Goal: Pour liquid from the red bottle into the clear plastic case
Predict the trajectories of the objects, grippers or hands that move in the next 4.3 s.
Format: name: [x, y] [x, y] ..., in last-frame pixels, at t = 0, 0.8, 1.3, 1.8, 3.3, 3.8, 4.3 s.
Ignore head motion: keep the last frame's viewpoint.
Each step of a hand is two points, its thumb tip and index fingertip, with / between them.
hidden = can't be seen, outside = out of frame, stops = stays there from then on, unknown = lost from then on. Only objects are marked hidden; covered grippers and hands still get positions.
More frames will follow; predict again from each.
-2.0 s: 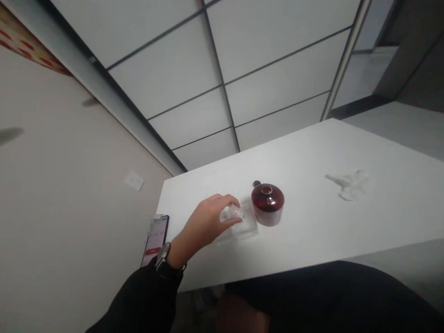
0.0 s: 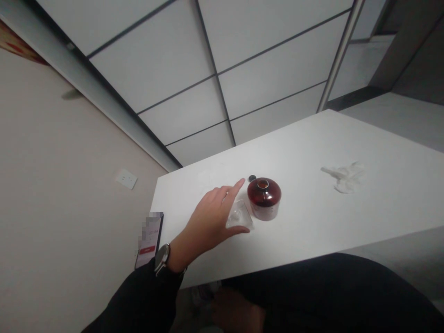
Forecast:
small black cap: [252, 179] [252, 179] [252, 179] [252, 179] [262, 186] [259, 189] [260, 190]
left hand: [240, 225]/[242, 181] [236, 221]/[241, 177] [236, 215]/[229, 181] [236, 221]/[231, 183] [226, 235]/[230, 208] [228, 233]/[228, 206] [235, 235]/[229, 205]

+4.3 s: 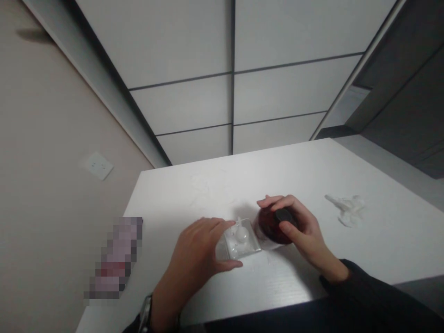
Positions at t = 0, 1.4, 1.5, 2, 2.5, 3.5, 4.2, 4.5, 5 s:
white pump head: hidden [207, 249] [208, 248] [207, 247] [207, 248] [205, 248] [203, 238] [190, 210] [201, 185]
left hand: [237, 263]/[234, 224] [218, 258]/[216, 233] [219, 258]/[216, 233] [219, 258]/[214, 234] [220, 261]/[209, 233] [212, 256]/[207, 224] [207, 241]/[204, 221] [195, 213]/[190, 193] [207, 181]/[205, 178]
right hand: [276, 222]/[272, 214] [240, 240]/[242, 232] [240, 240]/[242, 232] [229, 284]/[220, 256] [229, 278]/[220, 253] [231, 279]/[220, 253] [234, 290]/[224, 281] [235, 291]/[228, 290] [241, 279]/[231, 277]

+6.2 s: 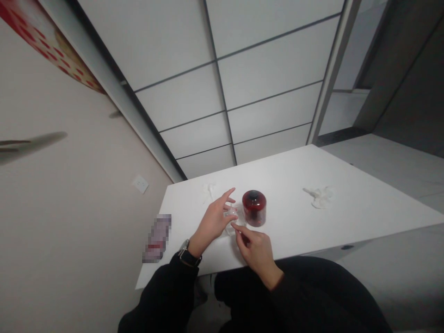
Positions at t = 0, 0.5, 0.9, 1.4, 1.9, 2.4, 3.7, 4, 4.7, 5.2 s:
white pump head: [232, 211] [232, 211] [232, 212] [231, 214] [227, 211] [226, 204] [218, 188] stops
left hand: [235, 218]/[235, 189] [235, 218]/[234, 193] [236, 217]/[233, 197] [232, 224]/[236, 192] [232, 219]/[236, 196] [230, 205]/[232, 195] [221, 186]/[223, 182] [230, 212]/[228, 196] [232, 236]/[231, 207] [253, 197]/[261, 193]
right hand: [238, 231]/[231, 226] [238, 229]/[231, 226] [238, 228]/[233, 228] [237, 228]/[233, 227] [237, 229]/[232, 226] [237, 229]/[232, 226] [238, 230]/[230, 225] [263, 214]/[267, 218] [244, 212]/[261, 193] [248, 210]/[260, 195]

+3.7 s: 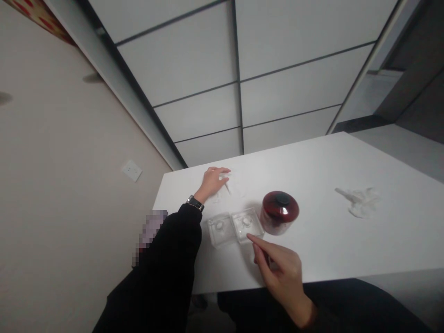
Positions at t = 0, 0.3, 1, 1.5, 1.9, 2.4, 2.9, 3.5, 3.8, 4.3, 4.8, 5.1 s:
red round bottle: [279, 212] [279, 212] [274, 213] [283, 214] [279, 215] [281, 218] [279, 218] [281, 215] [286, 214] [293, 212] [295, 227] [280, 256]
small black cap: [282, 199] [282, 199] [282, 199] [284, 199] [285, 201] [287, 209] [284, 193] [280, 175] [262, 173] [262, 181] [262, 191] [262, 191]
left hand: [227, 179]/[231, 173] [244, 218]/[240, 194] [244, 248]/[243, 209] [283, 203]/[294, 198] [282, 208]/[310, 188] [293, 220]/[328, 208] [298, 200]/[273, 199] [296, 183]/[281, 181] [264, 182]/[267, 176] [261, 189]/[268, 186] [228, 223]/[220, 189] [230, 246]/[214, 212]
right hand: [256, 246]/[245, 238] [296, 228]/[301, 234] [264, 220]/[287, 194] [270, 218]/[286, 197] [267, 221]/[283, 197] [266, 221]/[281, 198] [266, 219]/[282, 198] [268, 220]/[285, 198] [274, 218]/[291, 199] [278, 216]/[297, 198] [279, 234]/[301, 210] [264, 269]/[277, 235]

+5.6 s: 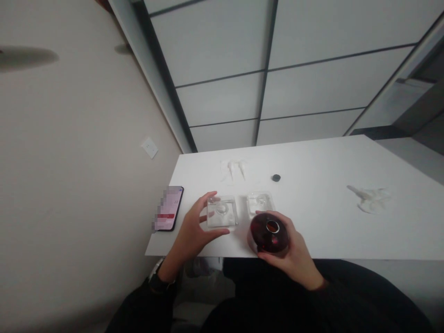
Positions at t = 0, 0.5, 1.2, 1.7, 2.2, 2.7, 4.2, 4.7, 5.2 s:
clear square bottle: [222, 214] [229, 223] [235, 222] [235, 220] [236, 221] [237, 222] [238, 220] stops
left hand: [228, 229]/[215, 194] [235, 242]/[231, 200] [242, 242]/[253, 196] [244, 244]/[260, 195] [243, 242]/[261, 198] [244, 243]/[262, 200] [240, 240]/[253, 203] [242, 239]/[257, 206] [244, 239]/[259, 207]

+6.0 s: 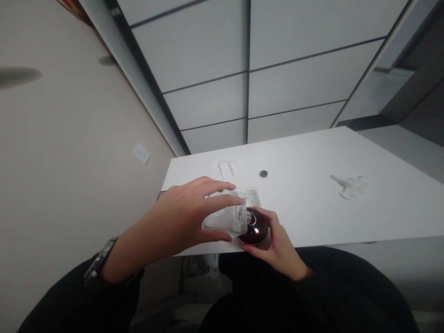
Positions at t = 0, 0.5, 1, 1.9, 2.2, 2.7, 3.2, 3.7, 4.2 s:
clear square bottle: [226, 217] [228, 217] [230, 213] [233, 213] [237, 213] [245, 211] [245, 210] [249, 208] [253, 208]
left hand: [226, 236]/[241, 205] [231, 236]/[244, 206] [231, 230]/[244, 202] [234, 229]/[250, 205] [237, 230]/[254, 207] [244, 228]/[262, 209] [244, 228]/[264, 209] [262, 229]/[260, 215] [279, 217]/[262, 212]

